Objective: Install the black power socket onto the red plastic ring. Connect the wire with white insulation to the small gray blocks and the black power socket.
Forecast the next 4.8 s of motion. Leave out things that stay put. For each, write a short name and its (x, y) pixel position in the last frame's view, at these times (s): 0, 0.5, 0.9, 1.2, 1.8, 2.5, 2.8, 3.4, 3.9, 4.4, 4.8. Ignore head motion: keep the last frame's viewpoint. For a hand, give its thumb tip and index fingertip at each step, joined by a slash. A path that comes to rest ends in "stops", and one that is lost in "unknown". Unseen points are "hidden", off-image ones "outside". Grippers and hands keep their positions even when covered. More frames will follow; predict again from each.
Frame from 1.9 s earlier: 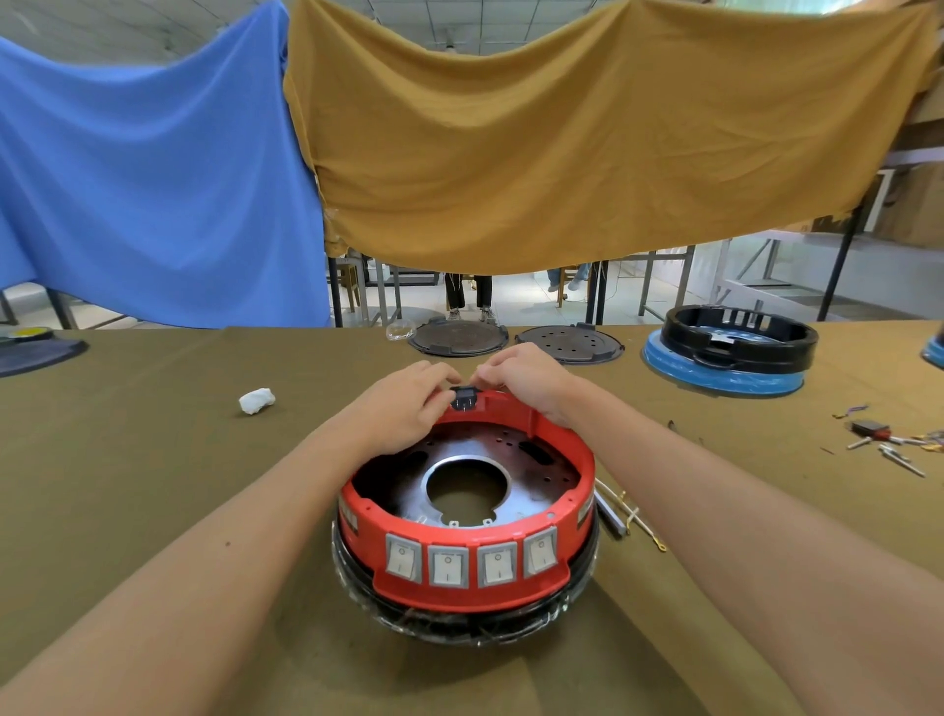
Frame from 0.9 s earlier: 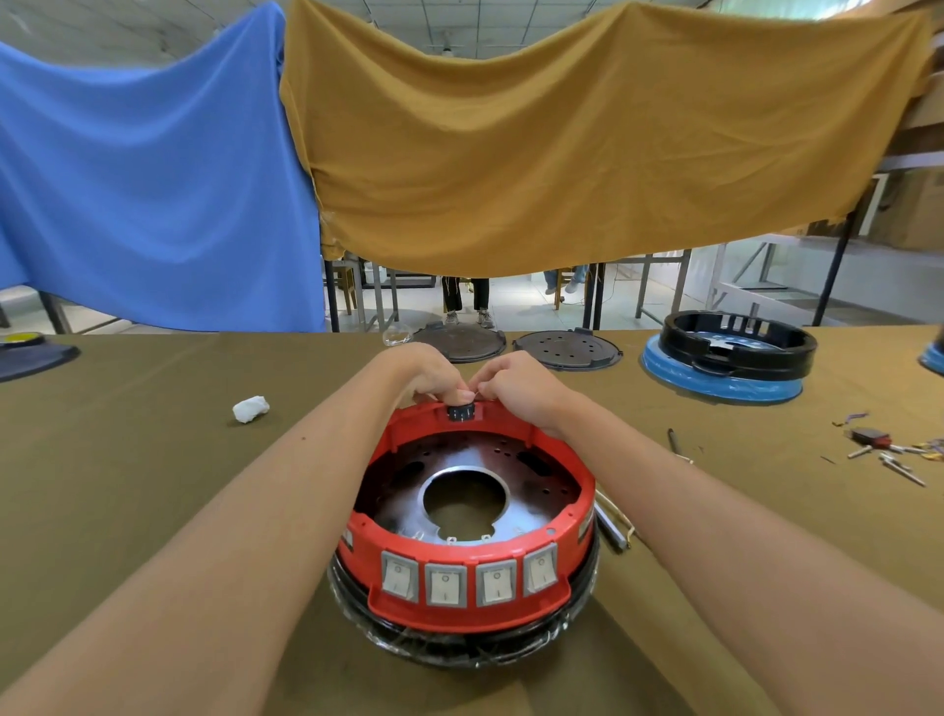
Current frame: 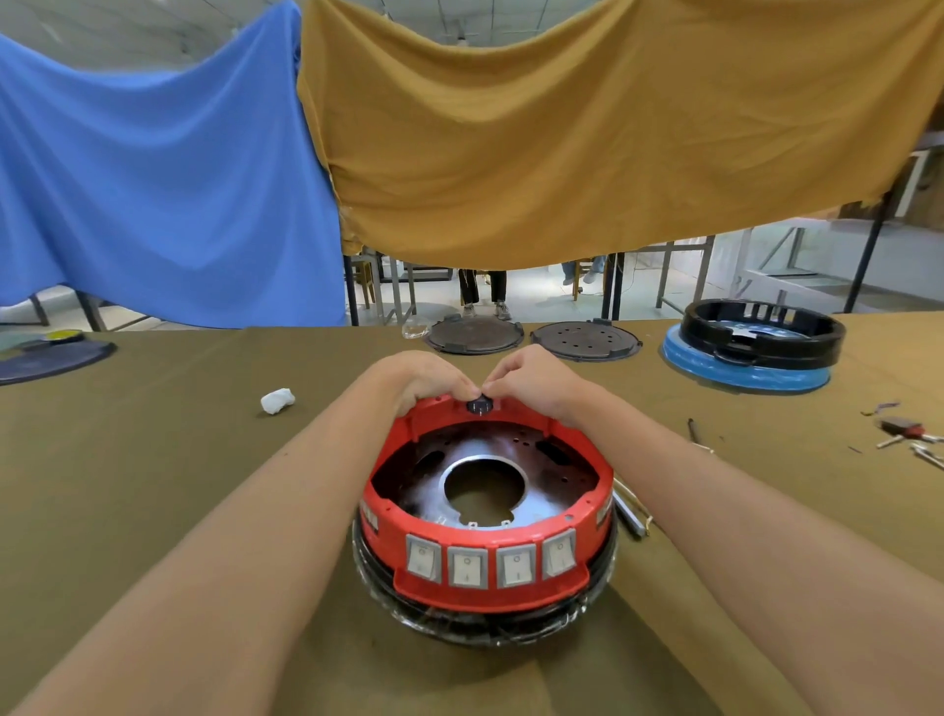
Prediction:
red plastic ring housing with metal base: (484, 509) (484, 512) (486, 512) (486, 510) (484, 507) (449, 499) (448, 496) (452, 499) (450, 495) (462, 506) (454, 512)
black power socket: (479, 404) (480, 402) (480, 405) (479, 404) (456, 410) (456, 410) (456, 410) (456, 410) (441, 403) (494, 411) (508, 418)
white wire with brass terminals: hidden hidden hidden hidden hidden (619, 443) (630, 440) (615, 435) (611, 353) (579, 313) (522, 360)
left hand: (472, 398)/(474, 403) (471, 394)/(471, 404) (474, 406)/(465, 409) (474, 401)/(466, 398) (451, 402)/(452, 380) (334, 447)/(345, 438) (339, 463)/(355, 438) (340, 452)/(354, 415) (361, 449)/(351, 426) (352, 464)/(372, 431) (334, 479)/(362, 461)
right hand: (484, 389)/(485, 401) (488, 394)/(489, 397) (490, 402)/(489, 397) (479, 395)/(485, 400) (475, 380)/(481, 385) (628, 415)/(610, 400) (600, 482)/(622, 496) (667, 436)/(662, 418) (668, 362)/(657, 368) (635, 316)/(622, 322) (562, 364)/(555, 382)

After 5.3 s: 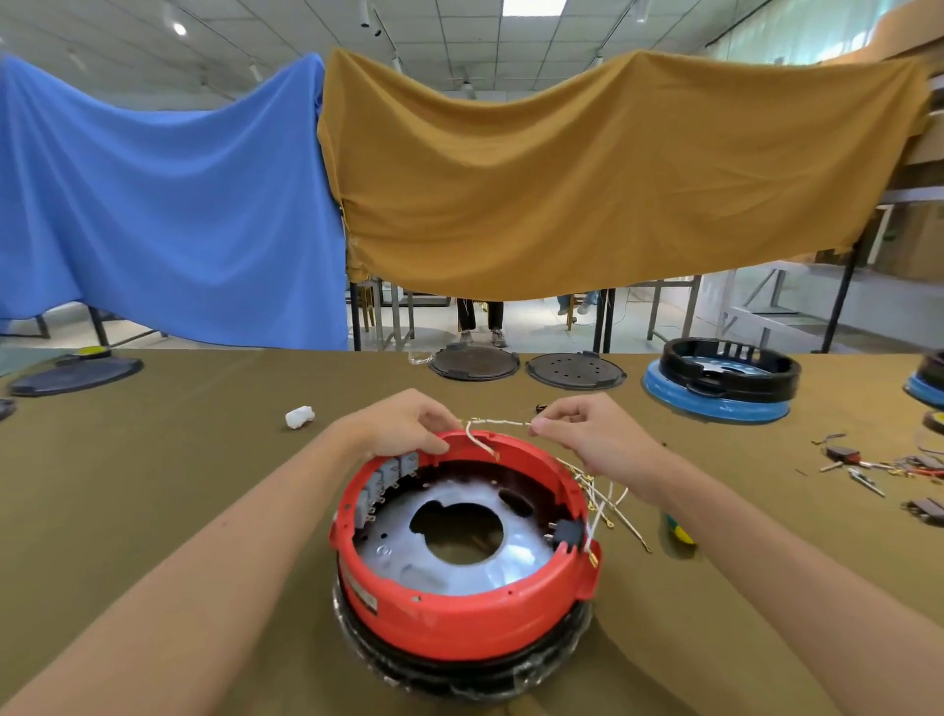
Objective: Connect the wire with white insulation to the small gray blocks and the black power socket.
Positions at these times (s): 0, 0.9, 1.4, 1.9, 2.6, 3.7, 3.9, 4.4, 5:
black power socket: (568, 533) (459, 607) stops
white wire with brass terminals: (499, 422) (482, 404) (463, 420) (455, 433) (447, 371) (469, 395) (462, 393) (410, 356) (466, 381)
left hand: (445, 453)/(463, 438) (430, 419)/(446, 420) (421, 422)/(424, 428) (430, 453)/(426, 436) (430, 368)/(416, 339) (465, 408)/(459, 373) (454, 396)/(461, 385) (400, 374)/(408, 361) (445, 410)/(440, 388)
right hand: (530, 417)/(527, 433) (527, 404)/(518, 411) (500, 423)/(498, 414) (478, 433)/(481, 422) (468, 382)/(479, 376) (493, 411)/(488, 407) (481, 418)/(471, 403) (504, 395)/(474, 368) (503, 376)/(497, 371)

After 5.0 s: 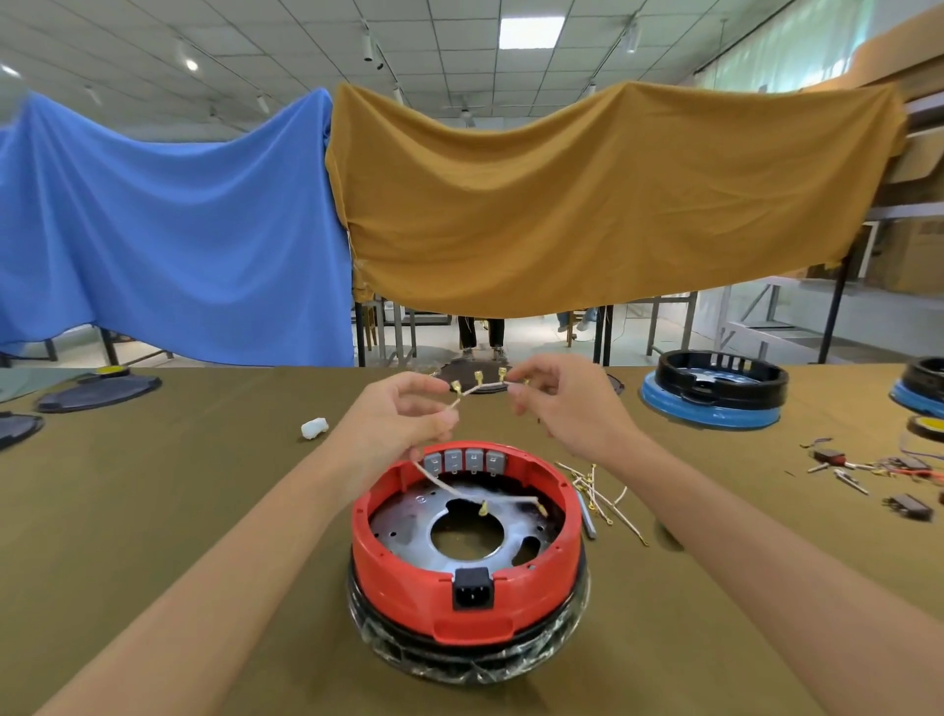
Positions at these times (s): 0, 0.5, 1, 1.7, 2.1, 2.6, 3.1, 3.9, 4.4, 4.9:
white wire with brass terminals: (475, 387) (465, 476) (461, 487) (478, 484) stops
left hand: (456, 412)/(451, 394) (434, 474)/(436, 471) (432, 493)/(425, 493) (468, 477)/(466, 475) (472, 482)/(464, 482) stops
right hand: (508, 382)/(503, 378) (501, 474)/(496, 475) (504, 486)/(486, 481) (501, 484)/(493, 473) stops

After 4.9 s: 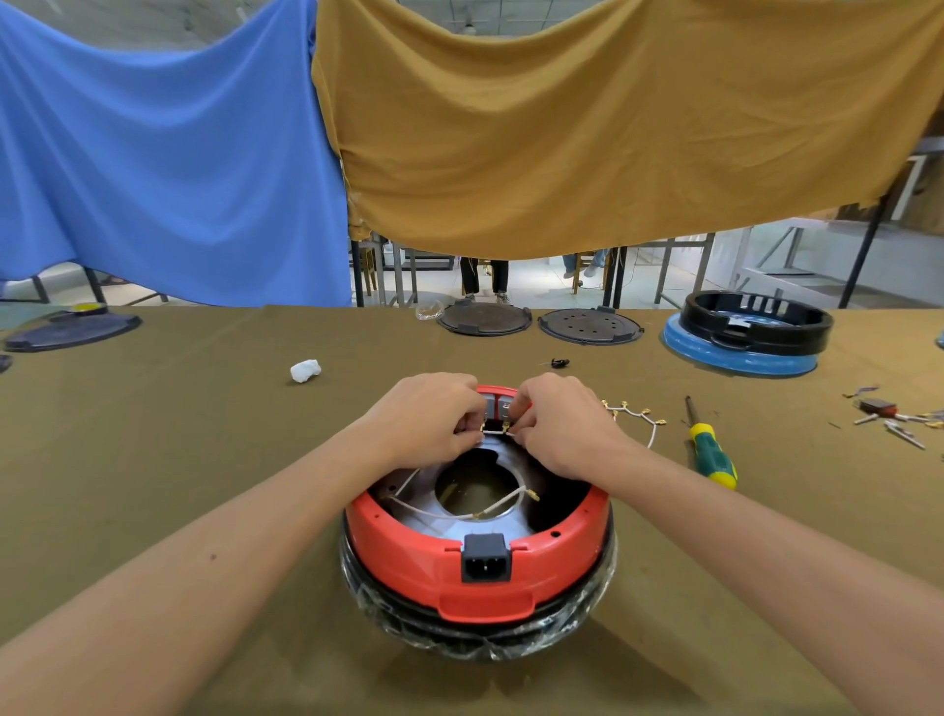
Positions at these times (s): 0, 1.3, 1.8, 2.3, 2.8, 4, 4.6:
right hand: (520, 430)/(512, 423) (523, 426)/(517, 414) (515, 424)/(521, 405) (495, 428)/(515, 401) (499, 423)/(514, 400) (491, 428)/(487, 429) (492, 426)/(490, 432)

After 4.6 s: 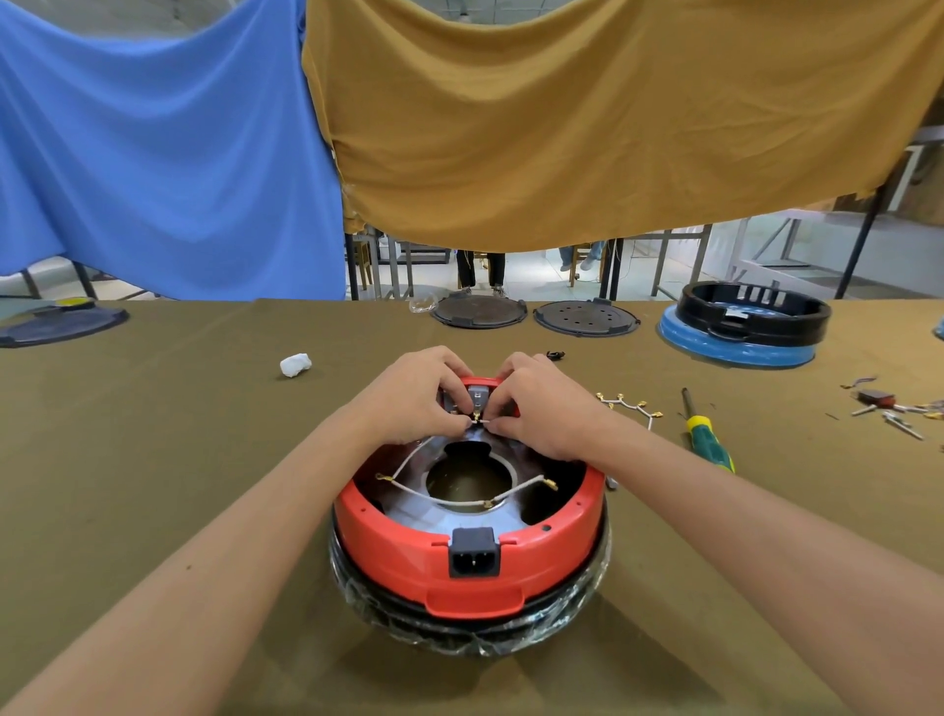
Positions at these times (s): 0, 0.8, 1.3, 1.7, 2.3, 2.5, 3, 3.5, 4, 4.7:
right hand: (485, 420)/(483, 426) (488, 420)/(473, 412) (488, 420)/(484, 423) (490, 418)/(485, 423) (491, 420)/(498, 385) (484, 425)/(486, 385) (487, 419)/(469, 413) (476, 419)/(486, 420) (477, 408)/(483, 412) (475, 411)/(485, 377)

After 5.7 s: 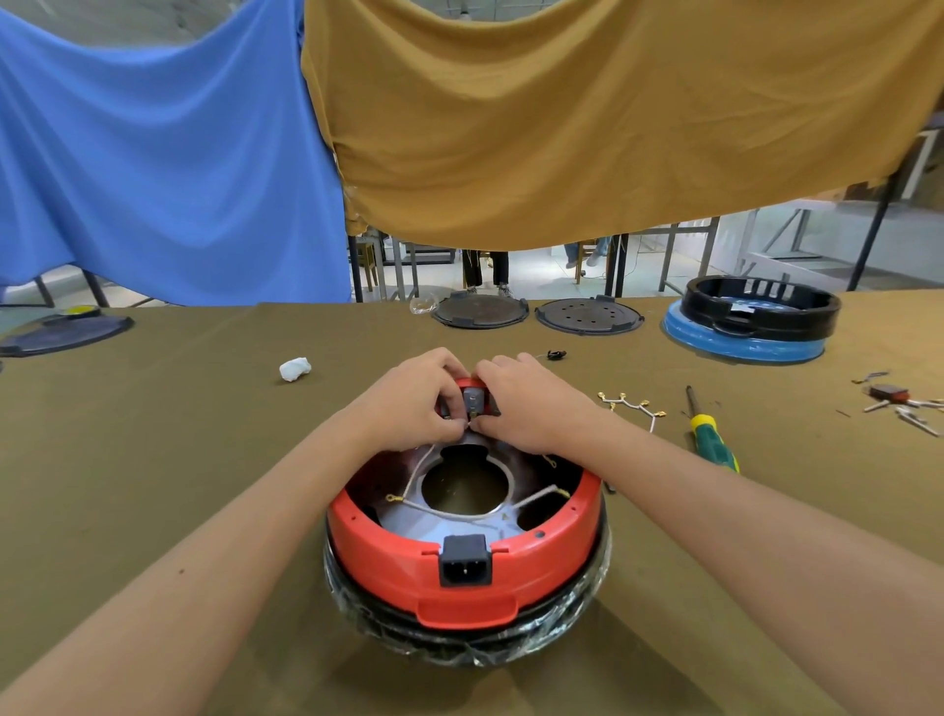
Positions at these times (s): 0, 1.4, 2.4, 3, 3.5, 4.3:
left hand: (463, 424)/(463, 429) (441, 423)/(446, 430) (449, 433)/(457, 432) stops
right hand: (470, 412)/(481, 389) (470, 425)/(476, 373) (471, 422)/(463, 416) (468, 423)/(457, 409) (459, 420)/(457, 406) (475, 421)/(469, 427)

